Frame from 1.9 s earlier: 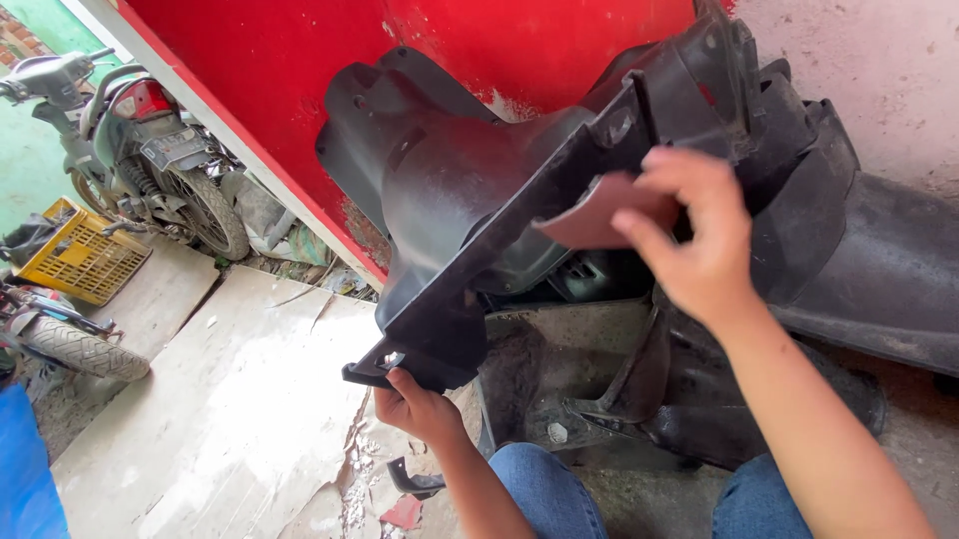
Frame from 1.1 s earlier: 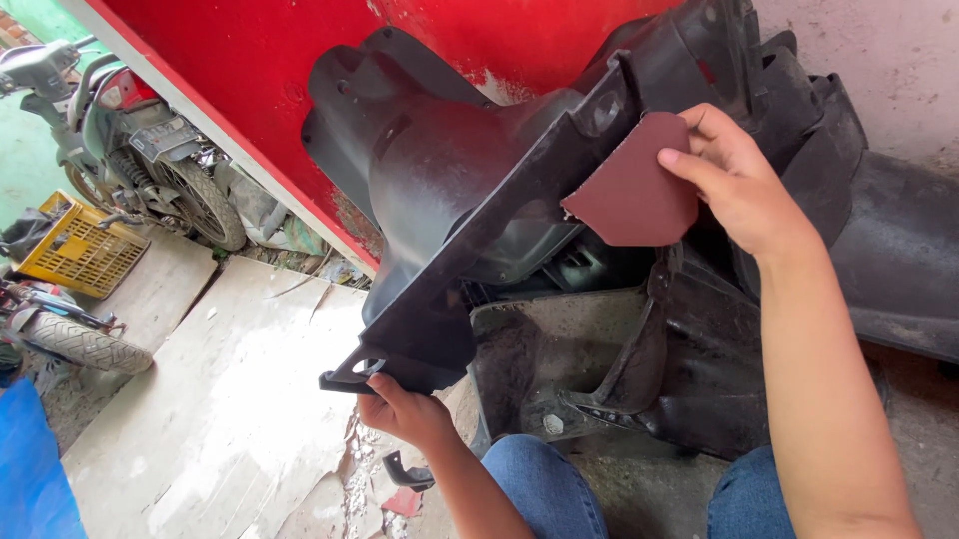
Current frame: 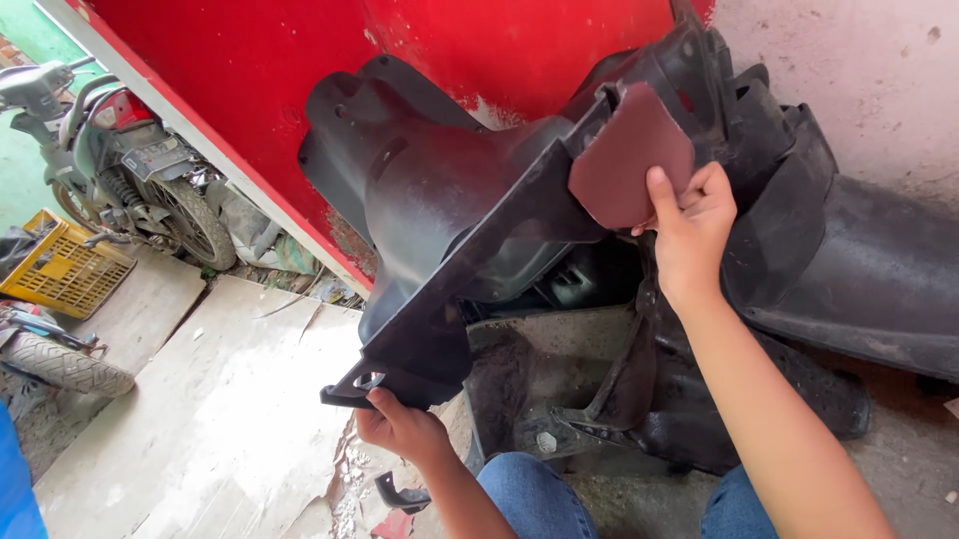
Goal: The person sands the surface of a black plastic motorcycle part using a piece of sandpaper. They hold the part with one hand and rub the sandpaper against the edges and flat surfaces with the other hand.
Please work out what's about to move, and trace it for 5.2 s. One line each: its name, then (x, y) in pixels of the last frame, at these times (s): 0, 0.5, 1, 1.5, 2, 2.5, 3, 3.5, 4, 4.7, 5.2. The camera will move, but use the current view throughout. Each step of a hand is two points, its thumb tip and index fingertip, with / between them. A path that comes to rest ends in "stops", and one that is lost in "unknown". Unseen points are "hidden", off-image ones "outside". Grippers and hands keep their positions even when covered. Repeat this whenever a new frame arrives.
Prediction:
reddish-brown sandpaper piece: (629, 159) (575, 194) (593, 188) (594, 212) (630, 195) (595, 218) (627, 193) (569, 217) (563, 203) (562, 205) (621, 170)
right hand: (644, 178)/(670, 196) (594, 208)/(618, 217) (620, 196)/(638, 211) (615, 222)/(637, 235) (641, 210)/(654, 226) (615, 226)/(629, 240) (638, 211)/(647, 229) (603, 216)/(627, 229) (590, 204)/(621, 215) (603, 195)/(621, 186) (632, 189)/(640, 182)

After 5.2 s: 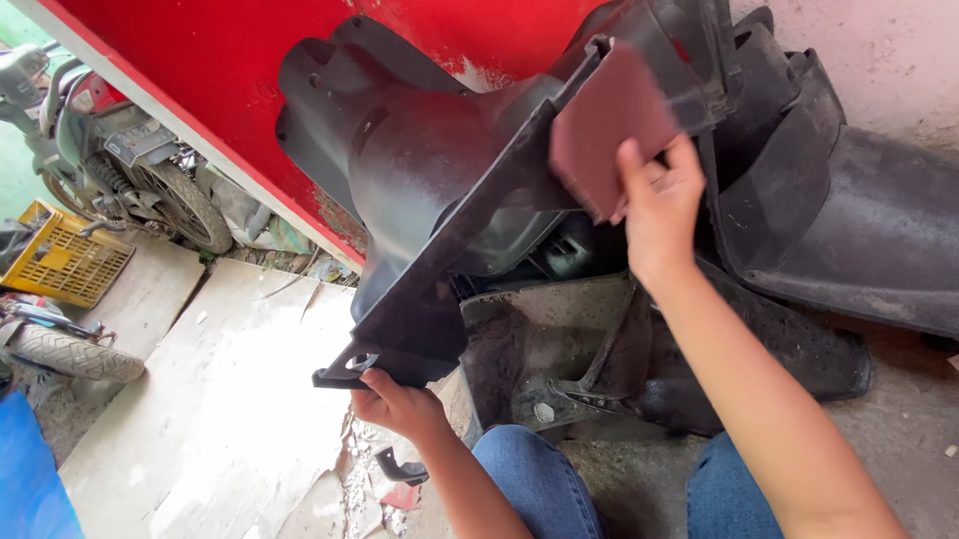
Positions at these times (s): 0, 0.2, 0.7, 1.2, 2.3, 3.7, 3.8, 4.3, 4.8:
reddish-brown sandpaper piece: (608, 129) (584, 159) (545, 177) (607, 131) (608, 172) (610, 175) (609, 173) (619, 166) (584, 192)
right hand: (621, 149)/(630, 141) (618, 160)/(627, 146) (577, 178)/(591, 167) (619, 147)/(633, 145) (626, 171)/(632, 166) (627, 189)/(631, 170) (628, 187)/(634, 168) (635, 181)/(645, 161) (612, 192)/(622, 172)

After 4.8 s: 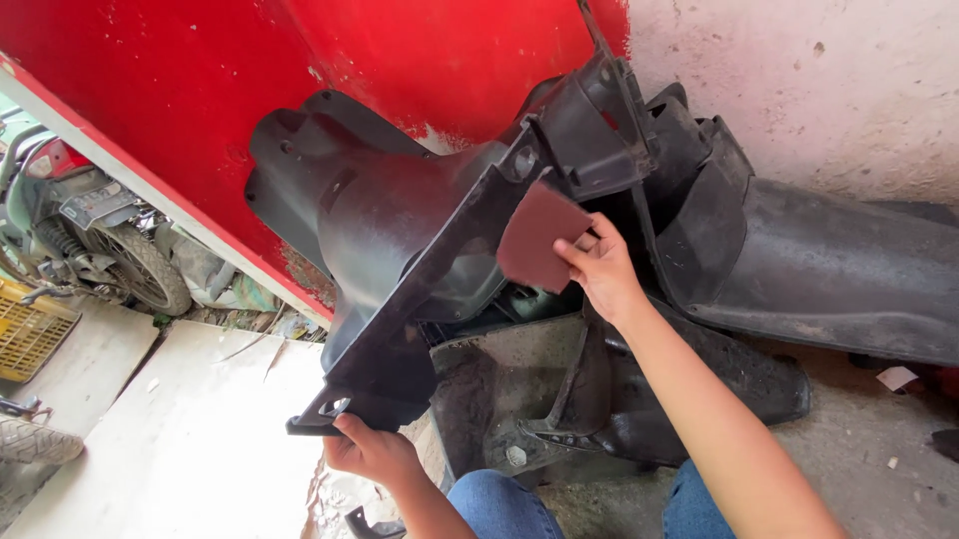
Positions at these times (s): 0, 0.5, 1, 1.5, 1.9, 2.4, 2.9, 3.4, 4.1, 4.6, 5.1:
reddish-brown sandpaper piece: (541, 238) (543, 236) (551, 229) (577, 205) (546, 223) (542, 196) (498, 223) (542, 219) (553, 218) stops
right hand: (566, 238)/(573, 221) (564, 238)/(569, 222) (568, 236)/(574, 223) (584, 223)/(591, 216) (562, 233)/(577, 220) (559, 213)/(574, 206) (536, 220)/(557, 216) (562, 229)/(577, 224) (571, 232)/(573, 226) (568, 238)/(572, 239) (564, 238)/(588, 212)

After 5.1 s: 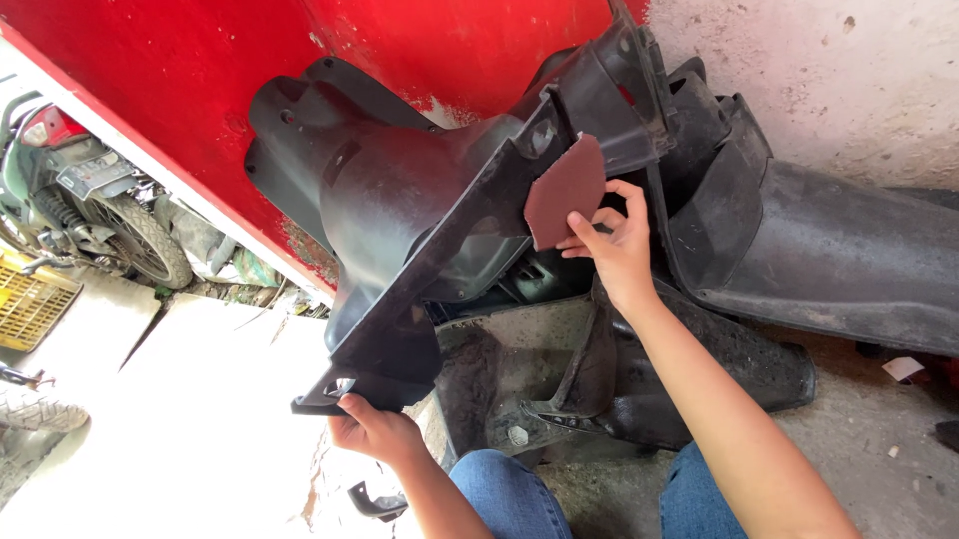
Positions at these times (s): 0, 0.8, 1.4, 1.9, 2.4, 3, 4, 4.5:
reddish-brown sandpaper piece: (565, 190) (557, 192) (576, 169) (550, 182) (552, 186) (592, 162) (542, 180) (552, 165)
right hand: (575, 215)/(600, 187) (525, 250)/(564, 208) (543, 232)/(566, 195) (534, 238)/(607, 177) (531, 244)/(611, 173) (551, 229)/(631, 176) (536, 232)/(595, 185) (528, 227)/(620, 161)

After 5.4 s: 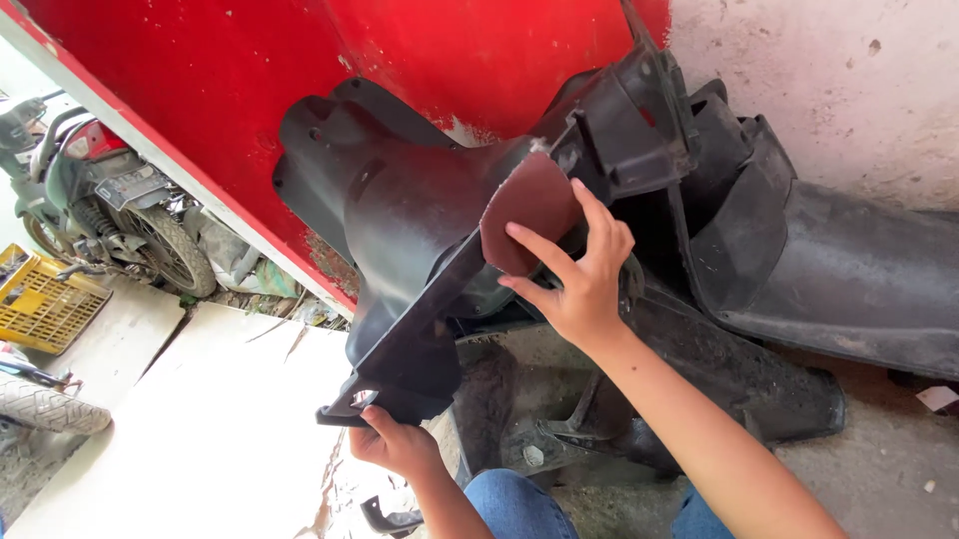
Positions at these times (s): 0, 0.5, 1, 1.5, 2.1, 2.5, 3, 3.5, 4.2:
reddish-brown sandpaper piece: (527, 210) (605, 163) (558, 218) (605, 201) (613, 201) (576, 221) (607, 167) (513, 227) (531, 195)
long angular black plastic motorcycle panel: (462, 265) (480, 248) (462, 248) (463, 247) (469, 247) (473, 247) (476, 248) (459, 265) (461, 258)
right hand: (509, 270)/(526, 218) (551, 232)/(576, 189) (550, 263)/(557, 226) (569, 258)/(587, 220) (568, 259)/(590, 222) (549, 272)/(566, 233) (557, 230)/(585, 188) (505, 273)/(513, 232) (520, 255)/(536, 210)

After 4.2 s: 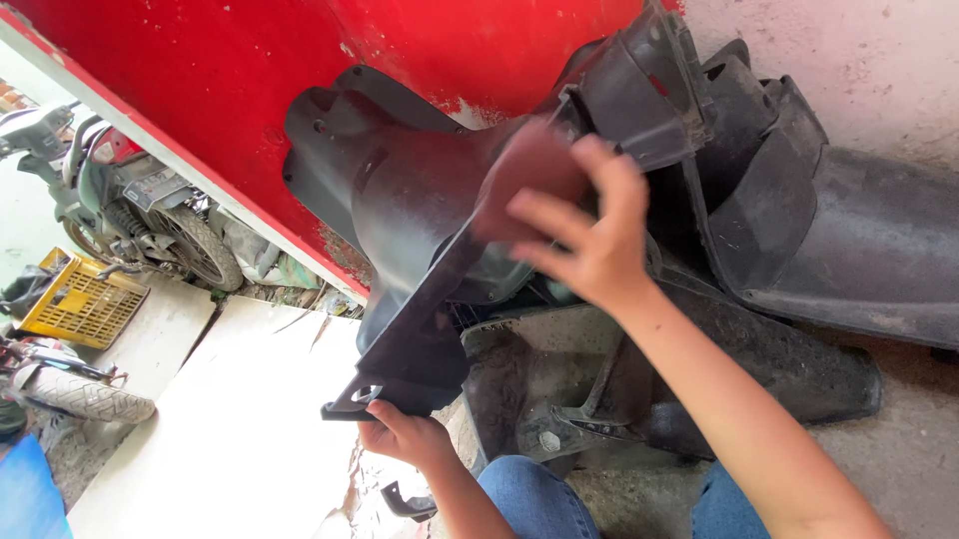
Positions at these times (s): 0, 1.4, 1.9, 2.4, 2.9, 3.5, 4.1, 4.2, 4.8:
reddish-brown sandpaper piece: (527, 183) (615, 184) (586, 208) (603, 207) (625, 176) (597, 182) (563, 220) (586, 198) (570, 204)
long angular black plastic motorcycle panel: (465, 249) (477, 237) stops
right hand: (520, 245)/(533, 198) (572, 242)/(599, 201) (557, 254)/(586, 218) (577, 252)/(594, 216) (591, 235)/(610, 194) (578, 232)/(591, 195) (557, 263)/(561, 231) (571, 246)/(579, 215) (561, 250)/(568, 214)

